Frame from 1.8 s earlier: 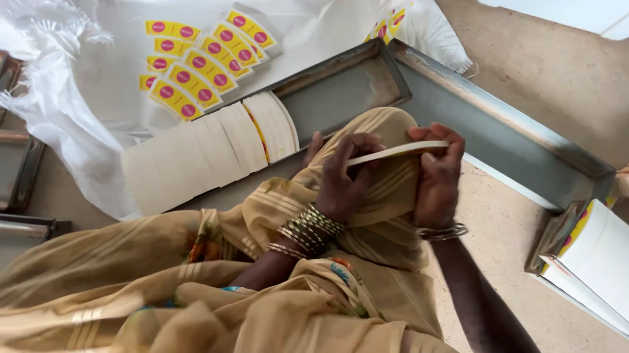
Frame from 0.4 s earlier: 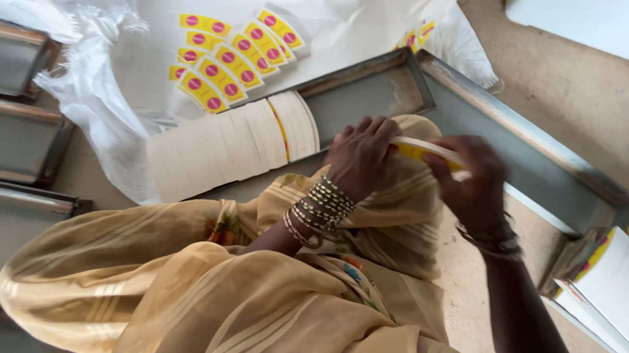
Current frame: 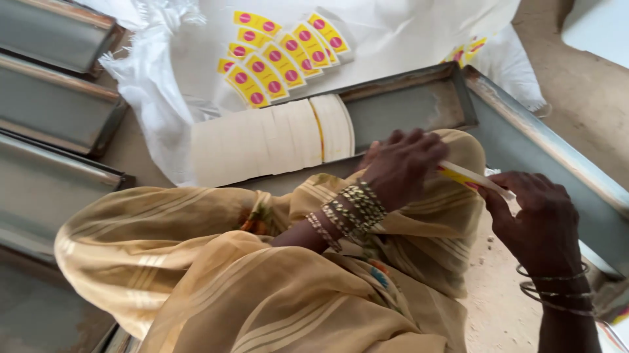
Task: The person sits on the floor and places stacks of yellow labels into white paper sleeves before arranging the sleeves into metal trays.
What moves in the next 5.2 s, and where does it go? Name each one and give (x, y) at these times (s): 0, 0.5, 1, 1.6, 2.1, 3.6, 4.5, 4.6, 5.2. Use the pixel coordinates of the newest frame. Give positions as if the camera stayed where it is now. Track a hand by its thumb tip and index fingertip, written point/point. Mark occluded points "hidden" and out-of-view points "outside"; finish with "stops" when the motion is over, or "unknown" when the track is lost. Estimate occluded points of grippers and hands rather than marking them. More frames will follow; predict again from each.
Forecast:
stack of yellow labels: (470, 179) (525, 159) (367, 116) (344, 139) (337, 136) (329, 137) hidden hidden hidden
left hand: (429, 173)/(440, 157) (372, 140)/(376, 136) (341, 148)/(338, 147) (334, 133)/(333, 121) (327, 134)/(316, 106) (324, 128)/(312, 100) (277, 116)/(279, 116) (276, 118)/(281, 116) (289, 117)/(291, 114)
right hand: (482, 187)/(493, 180) (538, 181)/(547, 175) (380, 127)/(383, 121) (342, 142)/(350, 146) (338, 153)/(344, 138) (328, 124)/(328, 115) (340, 149)/(339, 140) (341, 152)/(343, 146) (343, 153)/(347, 145)

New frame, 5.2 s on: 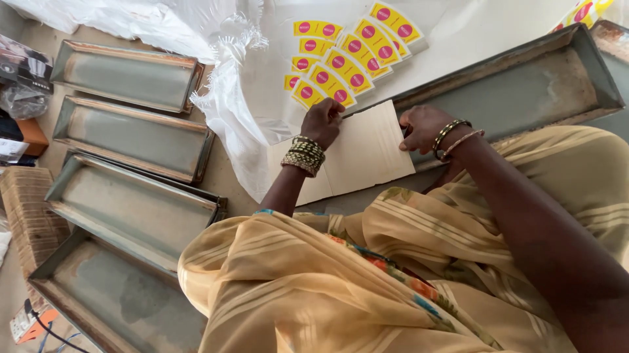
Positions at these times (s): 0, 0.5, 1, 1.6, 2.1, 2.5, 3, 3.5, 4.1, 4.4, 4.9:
left hand: (338, 116)/(340, 112) (348, 122)/(345, 120) (349, 116)/(345, 116) (365, 113)/(360, 107) (379, 124)/(371, 102) (308, 143)/(308, 136) (329, 148)/(306, 123) (347, 145)/(339, 123) (257, 101)/(256, 90) (54, 119)/(78, 83) (185, 122)/(185, 95)
right hand: (401, 148)/(406, 137) (393, 155)/(397, 144) (385, 153)/(387, 142) (384, 152)/(386, 135) (380, 133)/(381, 118) (381, 138)/(383, 126) (373, 132)/(384, 93) (350, 142)/(351, 117) (345, 133)/(354, 101) (376, 129)/(392, 127) (342, 139)/(348, 108)

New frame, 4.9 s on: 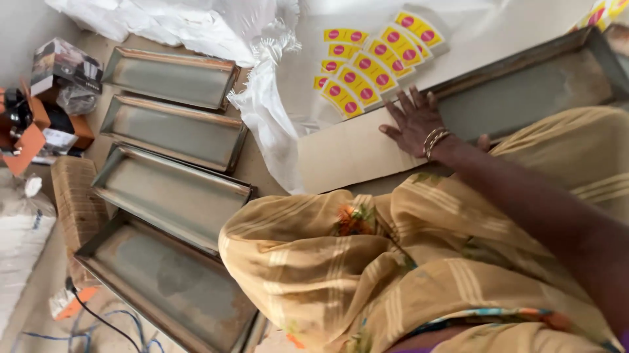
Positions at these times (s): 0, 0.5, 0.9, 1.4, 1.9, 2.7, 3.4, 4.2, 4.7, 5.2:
stack of yellow labels: hidden hidden hidden (312, 85) (312, 85) (312, 85) (321, 88) (284, 101) (298, 141) (279, 160)
left hand: (265, 95)/(258, 74) (350, 119)/(335, 102) (338, 126)/(317, 112) (374, 81)/(367, 79) (396, 60)/(383, 34) (334, 86)/(319, 71) (341, 66)/(334, 63) (281, 92)/(283, 101) (322, 78)/(320, 75) (337, 116)/(335, 99)
right hand: (383, 128)/(388, 99) (386, 131)/(390, 101) (407, 109)/(419, 81) (421, 35)/(427, 26) (398, 18)/(412, 15) (347, 68)/(347, 40) (348, 56)/(343, 44) (364, 61)/(346, 45) (360, 111)/(352, 103) (359, 125)/(364, 101)

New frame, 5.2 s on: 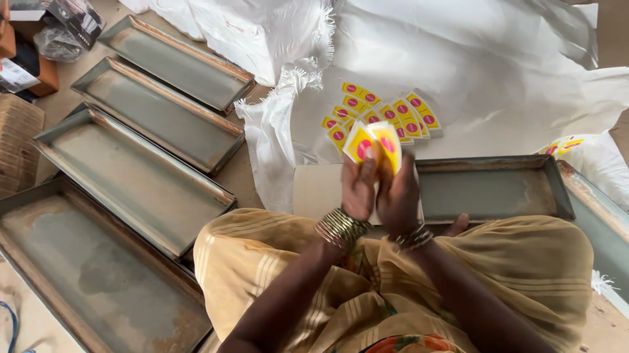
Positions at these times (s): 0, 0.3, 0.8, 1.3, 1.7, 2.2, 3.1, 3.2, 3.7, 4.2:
stack of yellow labels: (374, 147) (364, 154) (339, 154) (363, 167) (373, 171) (362, 171) (372, 172) (374, 174) (580, 218) (609, 245)
left hand: (369, 150)/(367, 138) (375, 157)/(371, 139) (345, 140)/(350, 133) (353, 151)/(370, 146) (370, 155)/(343, 118) (334, 184)/(332, 169) (343, 184)/(343, 173) (341, 192)/(343, 175) (509, 221)/(512, 213) (523, 239)/(535, 233)
right hand: (385, 163)/(393, 147) (391, 168)/(398, 155) (435, 147)/(423, 140) (382, 167)/(389, 161) (386, 177)/(389, 169) (364, 177)/(371, 164) (377, 185)/(375, 164) (378, 186)/(376, 166) (572, 235)/(577, 221) (601, 266)/(606, 239)

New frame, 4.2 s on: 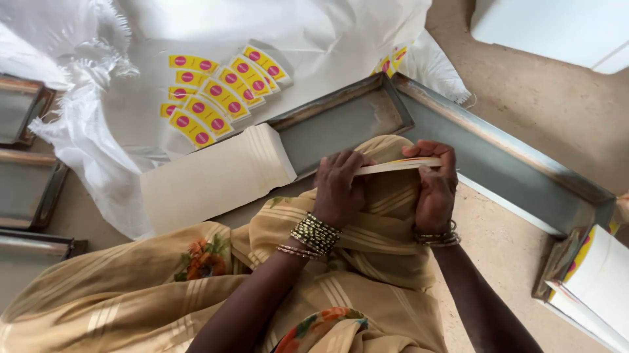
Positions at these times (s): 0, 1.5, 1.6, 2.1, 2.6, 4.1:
stack of yellow labels: (396, 166) (280, 133) (279, 135) (272, 162) (275, 162) (275, 173)
stack of yellow labels: hidden hidden hidden hidden (191, 115) (205, 115)
left hand: (362, 174)/(369, 165) (234, 145)/(220, 135) (234, 151)/(223, 145) (253, 148)/(241, 125) (255, 146)/(244, 128) (207, 89)/(203, 95)
right hand: (425, 170)/(422, 143) (284, 138)/(289, 136) (281, 143)/(288, 141) (260, 164)/(266, 150) (266, 165)/(270, 151) (238, 115)/(234, 93)

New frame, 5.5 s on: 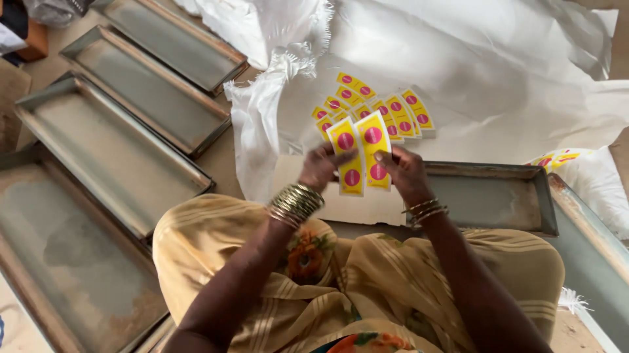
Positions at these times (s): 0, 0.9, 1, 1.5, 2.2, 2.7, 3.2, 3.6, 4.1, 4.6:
stack of yellow labels: (361, 154) (353, 161) (356, 161) (361, 174) (364, 168) (365, 166) (368, 168) (405, 160) (407, 189) (405, 187)
left hand: (350, 150)/(350, 145) (337, 154)/(353, 159) (341, 154)/(346, 160) (346, 184)/(348, 172) (347, 179)/(348, 166) (352, 168)/(346, 164) (361, 164)/(361, 158) (357, 160)/(356, 148) (344, 160)/(342, 151) (346, 162)/(344, 155)
right hand: (377, 155)/(373, 156) (364, 172)/(367, 163) (369, 173)/(371, 169) (372, 176)/(372, 170) (374, 175)/(376, 153) (386, 173)/(386, 167) (371, 174)/(375, 163) (419, 160)/(418, 159) (409, 185)/(411, 189) (399, 167)/(400, 155)

